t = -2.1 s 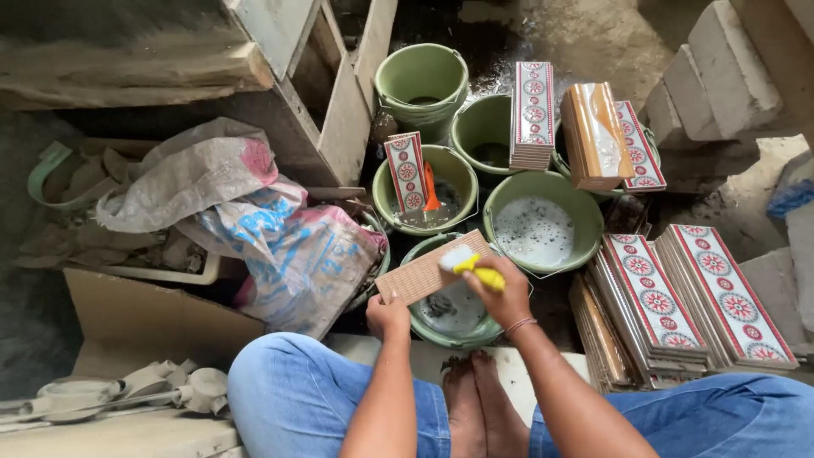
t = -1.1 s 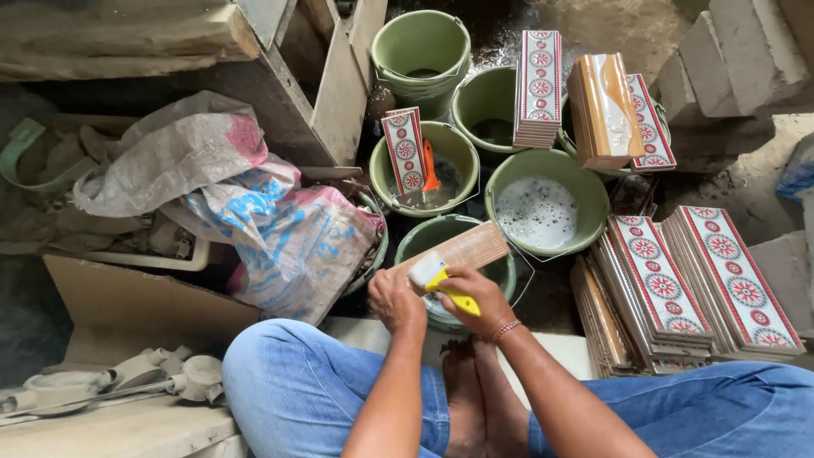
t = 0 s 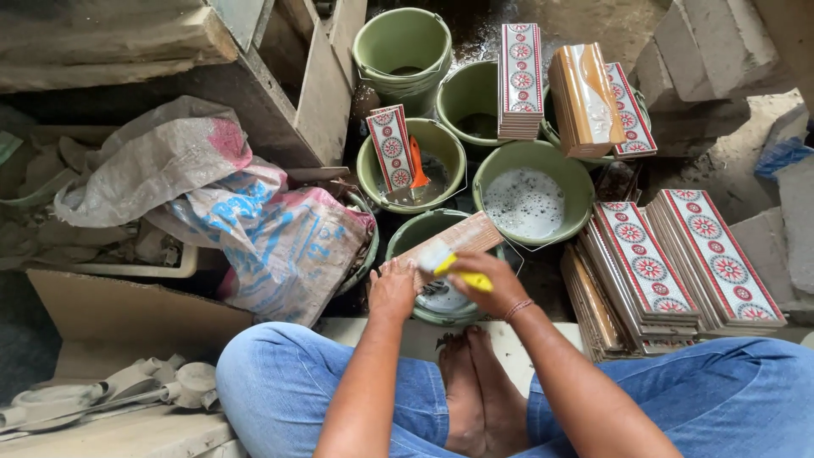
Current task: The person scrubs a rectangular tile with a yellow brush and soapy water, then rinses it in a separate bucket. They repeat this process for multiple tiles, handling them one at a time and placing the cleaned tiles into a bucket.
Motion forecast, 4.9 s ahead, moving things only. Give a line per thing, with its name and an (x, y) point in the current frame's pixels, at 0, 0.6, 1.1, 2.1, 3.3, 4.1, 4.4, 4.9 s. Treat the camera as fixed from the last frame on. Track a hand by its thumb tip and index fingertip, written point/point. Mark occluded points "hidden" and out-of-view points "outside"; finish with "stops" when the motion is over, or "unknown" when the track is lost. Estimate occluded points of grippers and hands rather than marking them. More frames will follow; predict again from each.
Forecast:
yellow-handled brush: (454, 267) (461, 264) (454, 276) (502, 260) (516, 259) (467, 271) (447, 294) (446, 293)
right hand: (451, 281)/(450, 270) (452, 277)/(452, 266) (453, 286)/(450, 276) (495, 270)/(498, 261) (511, 265)/(517, 258) (465, 286)/(463, 274) (434, 312)/(441, 298) (442, 310)/(434, 299)

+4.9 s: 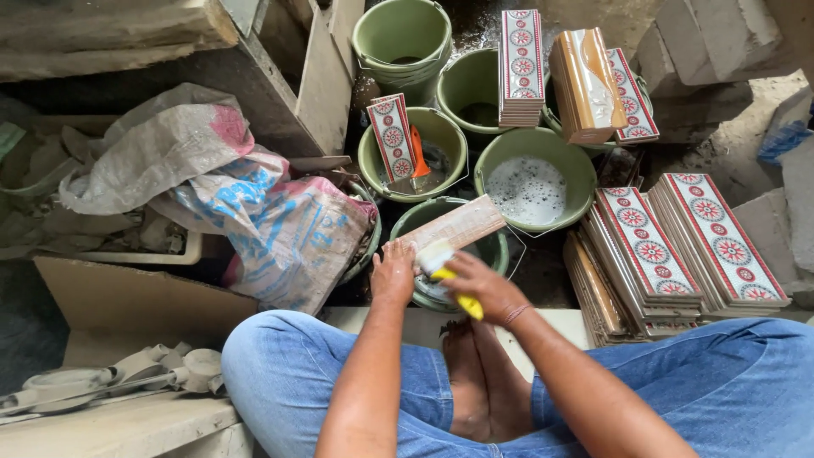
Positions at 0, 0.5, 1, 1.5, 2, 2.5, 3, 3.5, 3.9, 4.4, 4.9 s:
yellow-handled brush: (449, 277) (485, 253) (493, 254) (456, 280) (455, 284) (481, 257) (504, 244) (479, 248) (466, 246) (444, 261) (478, 230)
right hand: (445, 294)/(438, 284) (476, 268)/(473, 258) (483, 269)/(481, 257) (450, 296)/(445, 287) (451, 299)/(446, 293) (476, 272)/(473, 262) (493, 255)/(494, 245) (472, 264)/(467, 254) (461, 262)/(454, 253) (441, 279)/(435, 274) (467, 248)/(468, 238)

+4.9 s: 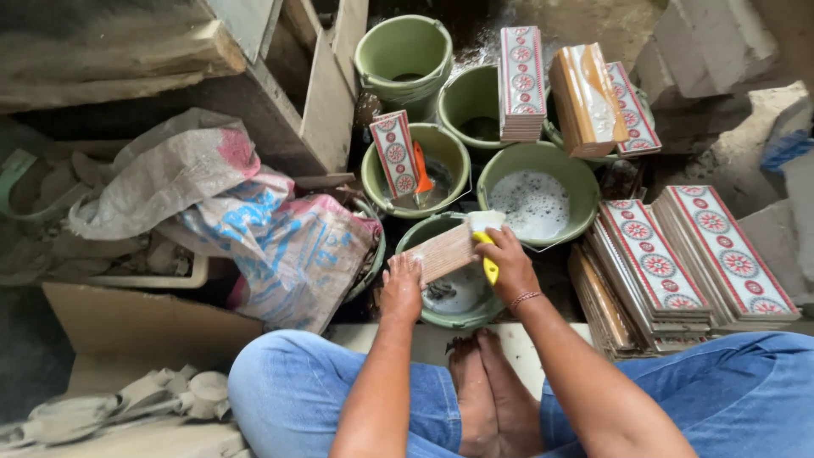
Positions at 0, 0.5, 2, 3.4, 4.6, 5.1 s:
yellow-handled brush: (485, 243) (467, 264) (491, 244) (469, 267) (501, 263) (509, 253)
right hand: (474, 261)/(475, 251) (459, 278)/(456, 273) (479, 266)/(479, 254) (462, 290)/(462, 280) (490, 282)/(494, 278) (498, 267)/(501, 260)

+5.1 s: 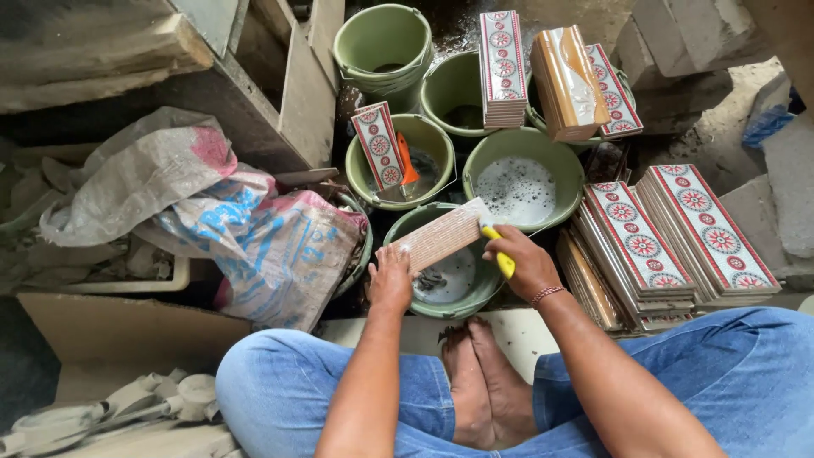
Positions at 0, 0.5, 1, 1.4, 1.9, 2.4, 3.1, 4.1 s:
rectangular tile with red floral pattern and tan ribbed back: (439, 237) (436, 242) (424, 230) (432, 239) (442, 231) (437, 237) stops
yellow-handled brush: (495, 242) (535, 205) (534, 197) (518, 214) (442, 262) (446, 285) (458, 243) (468, 254)
left hand: (416, 273)/(405, 251) (444, 238)/(438, 217) (422, 232)/(406, 233) (431, 245)/(430, 246) (422, 267)/(411, 240) (414, 276)/(407, 253) stops
right hand: (485, 257)/(487, 249) (523, 210)/(525, 207) (521, 201)/(524, 195) (505, 220)/(505, 214) (444, 273)/(447, 262) (446, 293)/(450, 282) (448, 261)/(446, 244) (459, 270)/(458, 260)

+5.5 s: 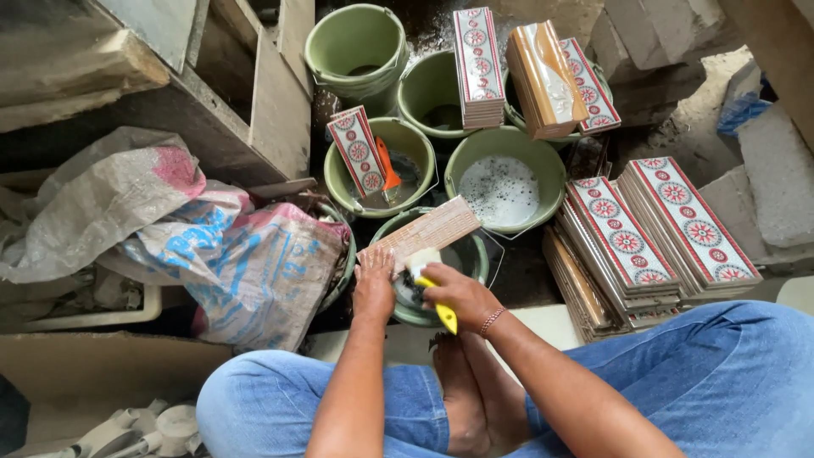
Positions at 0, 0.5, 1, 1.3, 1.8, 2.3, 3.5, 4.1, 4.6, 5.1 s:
yellow-handled brush: (430, 286) (426, 284) (429, 279) (471, 237) (470, 236) (454, 236) (436, 227) (451, 227) (418, 249) (405, 276)
right hand: (423, 305)/(425, 299) (423, 300)/(424, 298) (429, 295)/(427, 292) (458, 246)/(462, 239) (459, 251)/(461, 247) (452, 244)/(449, 243) (434, 244)/(427, 239) (449, 238)/(444, 238) (415, 260)/(413, 263) (395, 282)/(403, 281)

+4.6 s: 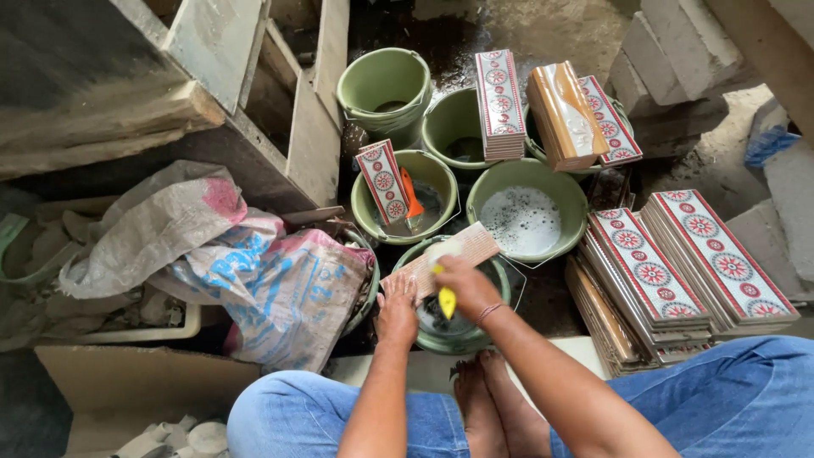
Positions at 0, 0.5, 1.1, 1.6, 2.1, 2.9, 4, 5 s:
yellow-handled brush: (441, 276) (428, 302) (472, 273) (474, 289) (479, 315) (472, 313) (443, 268) (457, 270)
left hand: (418, 302)/(414, 281) (412, 300)/(408, 280) (421, 305)/(414, 281) (414, 304)/(415, 280) (395, 277)/(405, 270) (398, 279)/(403, 270) (412, 304)/(402, 270) (423, 316)/(403, 279)
right hand: (438, 286)/(435, 289) (418, 308)/(426, 307) (469, 283)/(463, 281) (465, 300)/(468, 291) (481, 308)/(470, 301) (443, 323)/(448, 325) (466, 310)/(452, 273) (454, 293)/(459, 269)

